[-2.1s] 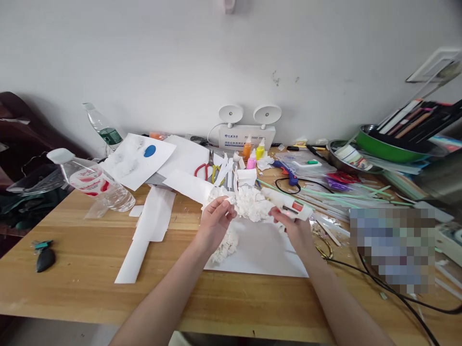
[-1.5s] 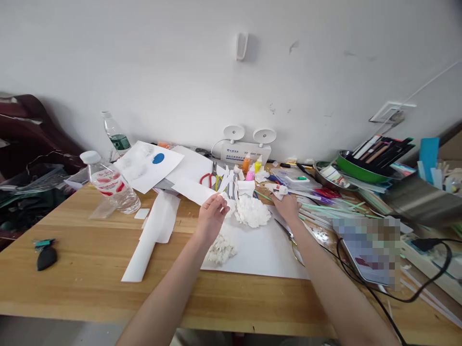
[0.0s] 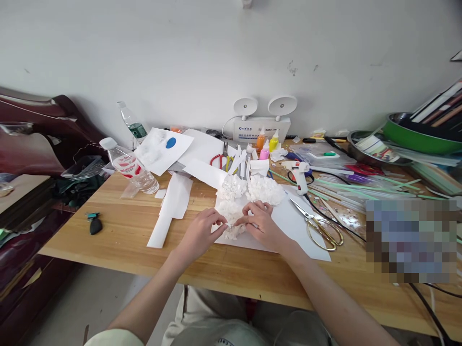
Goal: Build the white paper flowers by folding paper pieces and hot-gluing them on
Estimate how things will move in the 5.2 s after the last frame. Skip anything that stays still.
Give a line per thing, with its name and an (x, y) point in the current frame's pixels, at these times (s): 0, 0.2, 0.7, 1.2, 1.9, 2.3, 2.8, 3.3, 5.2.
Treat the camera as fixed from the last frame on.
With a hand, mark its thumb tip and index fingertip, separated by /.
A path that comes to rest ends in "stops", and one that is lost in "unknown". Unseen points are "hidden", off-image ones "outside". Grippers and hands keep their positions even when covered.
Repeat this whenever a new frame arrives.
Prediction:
right hand: (248, 222)/(233, 226) (247, 223)/(234, 229) (254, 217)/(242, 218) (256, 216)/(246, 216) (260, 216)/(250, 216) (261, 216)/(252, 216) (264, 214)/(256, 215) (271, 210)/(263, 212) (285, 198)/(277, 199)

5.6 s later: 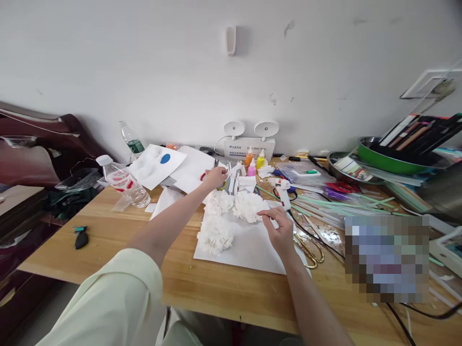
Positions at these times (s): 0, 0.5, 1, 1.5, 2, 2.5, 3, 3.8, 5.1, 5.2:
small folded white paper piece: (229, 170) (242, 164) (244, 218) (232, 225) (234, 224) stops
left hand: (227, 175)/(227, 175) (234, 174)/(236, 178) (237, 221)/(238, 218) (234, 225)/(234, 225) (234, 223)/(233, 228) (234, 221)/(236, 225) (236, 222)/(239, 224) stops
right hand: (265, 215)/(258, 216) (263, 214)/(259, 210) (245, 223)/(244, 230) (241, 225)/(241, 232) (242, 223)/(242, 224) (240, 225)/(241, 227) (241, 223)/(242, 225) stops

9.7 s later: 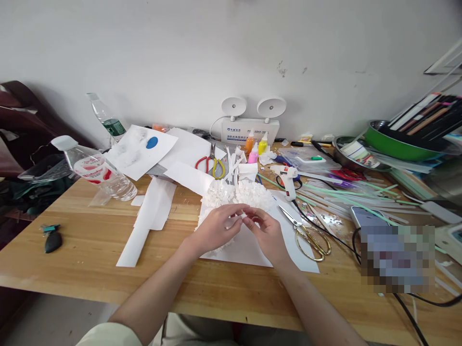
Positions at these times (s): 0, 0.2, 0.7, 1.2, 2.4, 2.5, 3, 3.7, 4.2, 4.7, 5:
left hand: (240, 221)/(252, 209) (239, 221)/(252, 206) (240, 215)/(242, 217) (241, 216)/(247, 217) (241, 214)/(243, 216) (241, 214)/(244, 216) (243, 216)/(249, 216) (243, 217)/(250, 206) (243, 214)/(247, 216) (243, 216)/(251, 215) (241, 212)/(245, 212)

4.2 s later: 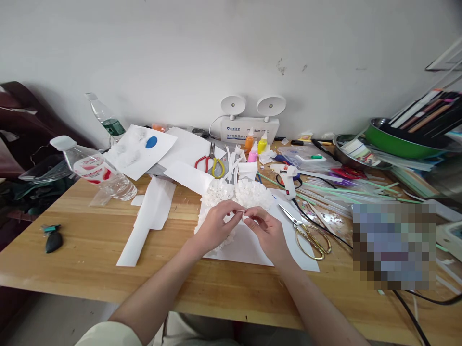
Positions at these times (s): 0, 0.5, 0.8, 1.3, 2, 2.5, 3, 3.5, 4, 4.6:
white hot glue gun: (287, 173) (287, 173) (287, 173) (287, 173) (287, 173) (287, 173) (287, 173) (287, 173) (286, 172) (298, 199)
small folded white paper piece: (244, 214) (245, 214) (245, 214) (244, 216) (245, 214) (248, 212) (249, 213) (247, 211) (235, 205) (233, 198)
left hand: (242, 213)/(247, 215) (243, 215)/(251, 214) (241, 211)/(245, 211) (242, 213)/(247, 214) (241, 214)/(249, 208) (244, 217)/(250, 204) (248, 216)/(248, 214) (244, 211)/(243, 213) (233, 204)/(234, 206) (231, 199)/(233, 203)
right hand: (246, 219)/(245, 218) (246, 217)/(250, 214) (247, 218)/(246, 214) (246, 218)/(244, 218) (248, 216)/(249, 212) (250, 214)/(250, 211) (251, 216)/(253, 212) (256, 211)/(256, 209) (281, 180)/(287, 183) (282, 207)/(279, 214)

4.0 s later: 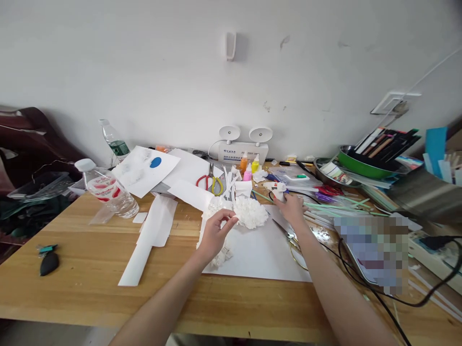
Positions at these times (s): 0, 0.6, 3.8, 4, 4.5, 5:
white hot glue gun: (278, 189) (288, 212) (276, 223) (276, 224) (275, 221) (283, 189)
right hand: (274, 197)/(280, 199) (276, 220)/(275, 226) (268, 237)/(274, 245) (268, 237)/(275, 244) (268, 233)/(273, 240) (276, 195)/(278, 196)

